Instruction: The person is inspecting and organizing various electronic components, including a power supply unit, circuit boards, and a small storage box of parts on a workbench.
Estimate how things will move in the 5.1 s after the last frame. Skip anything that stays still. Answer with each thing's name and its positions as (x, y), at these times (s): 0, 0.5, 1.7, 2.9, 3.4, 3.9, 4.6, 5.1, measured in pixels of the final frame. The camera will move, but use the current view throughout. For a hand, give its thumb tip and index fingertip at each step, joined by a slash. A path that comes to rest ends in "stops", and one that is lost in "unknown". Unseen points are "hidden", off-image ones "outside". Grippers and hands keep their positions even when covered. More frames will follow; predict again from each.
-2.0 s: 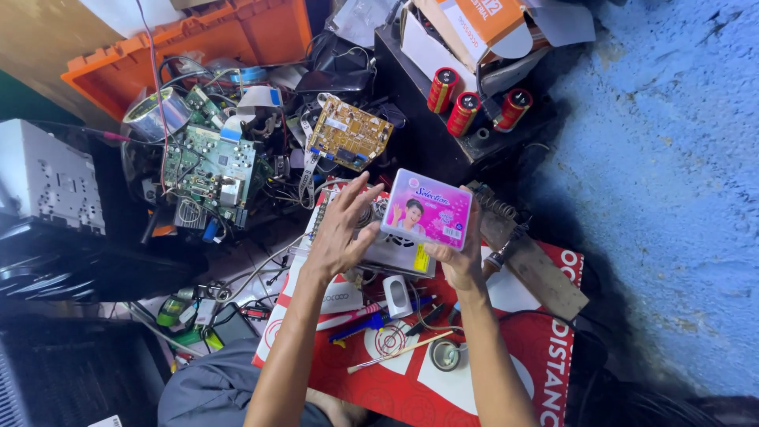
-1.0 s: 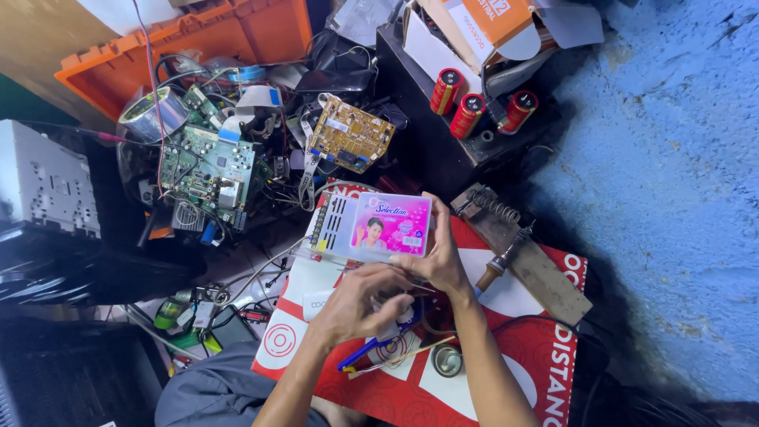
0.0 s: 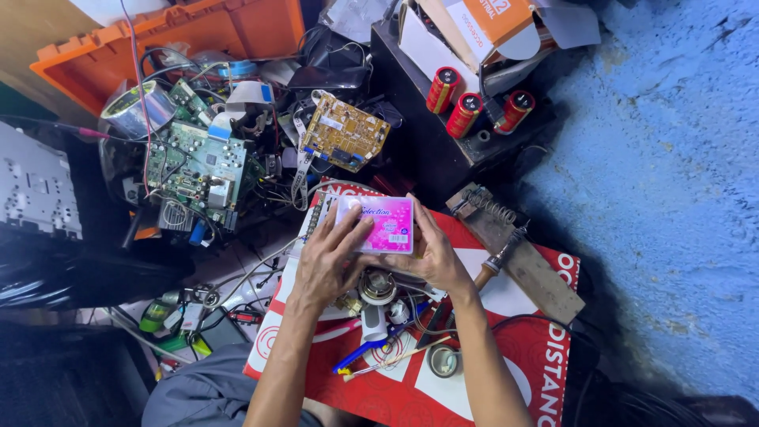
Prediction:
clear plastic parts box with pink lid: (375, 227) (376, 219) (376, 202) stops
small clear zip bag of parts: hidden (378, 223) (367, 219) (374, 220) (370, 214) (343, 196) (325, 186) (335, 189)
left hand: (379, 259)/(372, 220) (354, 181)/(345, 168) (377, 237)/(375, 200) (356, 201)/(356, 199) (377, 227)/(367, 208) (348, 201)/(353, 199) (344, 189)/(350, 194) (350, 193)/(355, 195)
right hand: (391, 261)/(415, 196) (400, 244)/(422, 192) (384, 220)/(388, 221) (387, 226)/(398, 206) (383, 209)/(385, 210) (404, 228)/(389, 208) (407, 224)/(398, 200) (405, 215)/(400, 203)

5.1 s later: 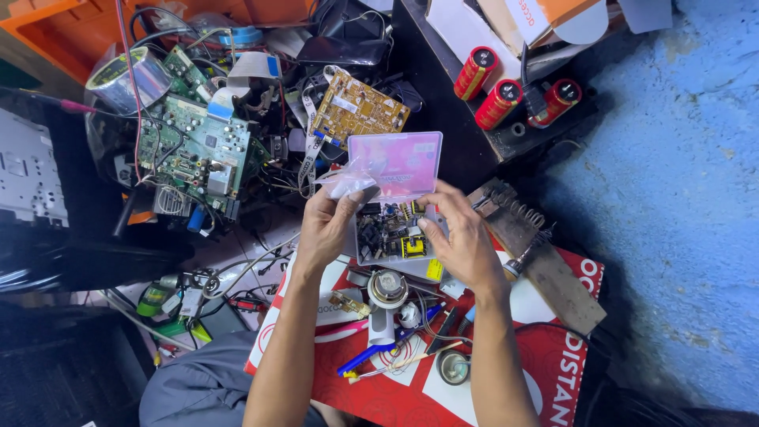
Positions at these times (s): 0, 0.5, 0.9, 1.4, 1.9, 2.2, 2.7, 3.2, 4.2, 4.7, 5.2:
small clear zip bag of parts: (350, 185) (349, 183) (353, 186) (359, 191) (360, 201) (360, 206) (360, 212) (362, 210) (345, 182) (344, 194) (346, 197)
right hand: (424, 215)/(419, 202) (367, 249)/(372, 234) (365, 246)/(376, 235) (415, 232)/(391, 220) (418, 237)/(401, 232) (400, 240)/(390, 237) (398, 250)/(378, 250) (412, 241)/(395, 230) (430, 219)/(419, 217) (431, 238)/(397, 234) (431, 236)/(396, 228)

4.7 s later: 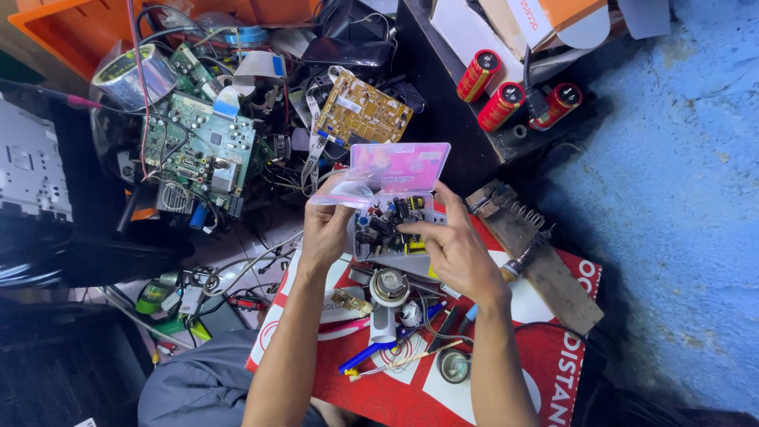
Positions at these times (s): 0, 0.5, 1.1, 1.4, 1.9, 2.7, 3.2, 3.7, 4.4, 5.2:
small clear zip bag of parts: (349, 191) (350, 194) (350, 198) (347, 185) (332, 177) (323, 177) (335, 189) (341, 191) (338, 185) (341, 192)
left hand: (362, 191)/(371, 184) (357, 194)/(369, 186) (358, 200)/(369, 194) (361, 193)/(369, 190) (346, 176)/(353, 176) (341, 181)/(348, 173) (351, 180)/(358, 167) (363, 184)/(370, 166) (350, 181)/(364, 168) (361, 186)/(368, 173)
right hand: (433, 236)/(399, 231) (433, 233)/(398, 226) (435, 231)/(401, 222) (434, 220)/(414, 197) (424, 231)/(414, 200) (431, 227)/(419, 193) (432, 222)/(424, 217) (384, 213)/(457, 159) (428, 222)/(445, 174) (401, 225)/(397, 218)

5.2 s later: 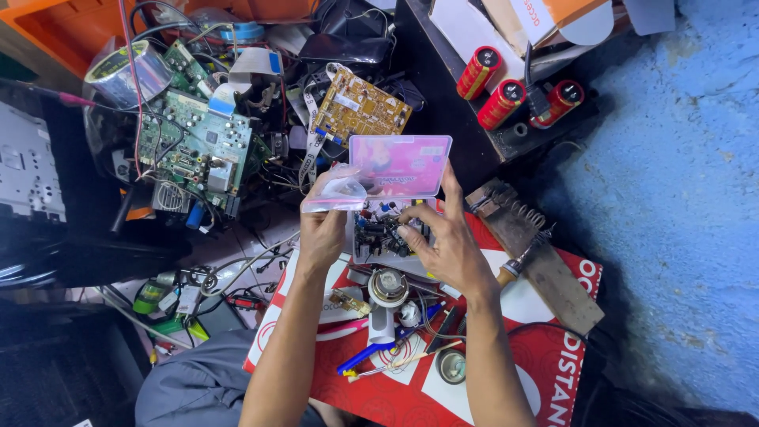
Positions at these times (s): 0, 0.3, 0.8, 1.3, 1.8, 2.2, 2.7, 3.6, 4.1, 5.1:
small clear zip bag of parts: (339, 192) (340, 192) (340, 191) (339, 190) (343, 196) (344, 194) (346, 194) (348, 197) stops
right hand: (400, 225)/(396, 218) (400, 220)/(386, 211) (394, 220)/(378, 210) (424, 210)/(418, 204) (412, 244)/(376, 213) (407, 241)/(376, 234) (398, 245)/(379, 242) (412, 240)/(390, 239) (422, 232)/(399, 232) (413, 240)/(387, 231)

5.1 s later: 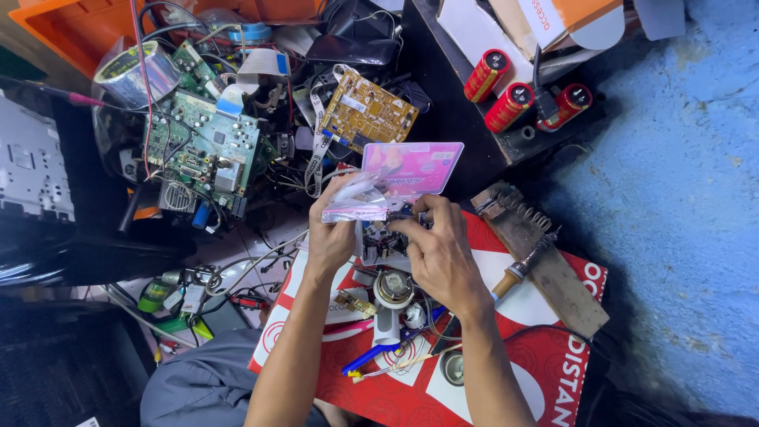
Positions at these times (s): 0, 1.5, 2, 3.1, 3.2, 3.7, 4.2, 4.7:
clear plastic parts box with pink lid: (406, 206) (407, 206) (405, 206) (405, 206) (406, 206) (406, 206) (399, 202) (418, 194)
small clear zip bag of parts: (358, 200) (361, 200) (359, 199) (359, 201) (360, 201) (358, 203) (345, 186) (332, 170)
left hand: (360, 192)/(371, 177) (362, 192)/(371, 176) (362, 192)/(371, 177) (361, 192)/(371, 180) (361, 193)/(371, 181) (361, 192)/(371, 176) (361, 179)/(372, 172) (341, 180)/(351, 168)
right hand: (419, 240)/(393, 231) (402, 245)/(368, 231) (417, 235)/(392, 216) (419, 239)/(391, 239) (422, 239)/(395, 238) (430, 225)/(411, 220) (425, 214)/(415, 190) (456, 206)/(436, 180)

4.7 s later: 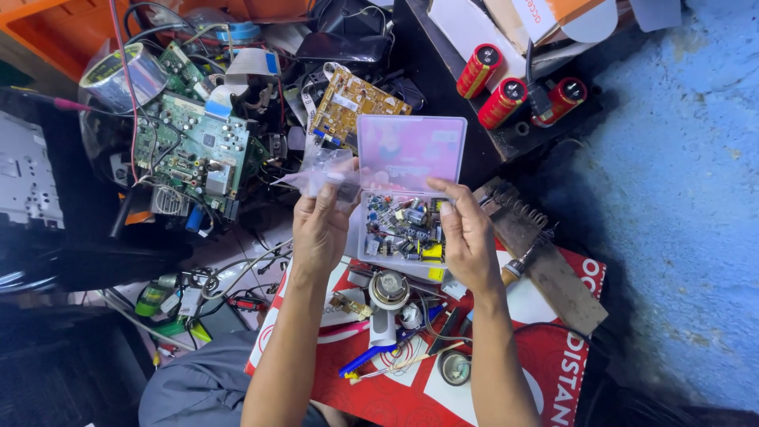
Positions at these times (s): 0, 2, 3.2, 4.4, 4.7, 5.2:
small clear zip bag of parts: (323, 173) (334, 169) (352, 188) hidden hidden hidden
left hand: (332, 184)/(341, 171) (334, 185)/(307, 157) (362, 194)/(370, 183) (349, 187)/(356, 184) stops
right hand: (448, 207)/(427, 182) (458, 210)/(444, 187) (445, 208)/(425, 190) (455, 234)/(426, 231) (428, 238)/(392, 228) (451, 235)/(431, 236)

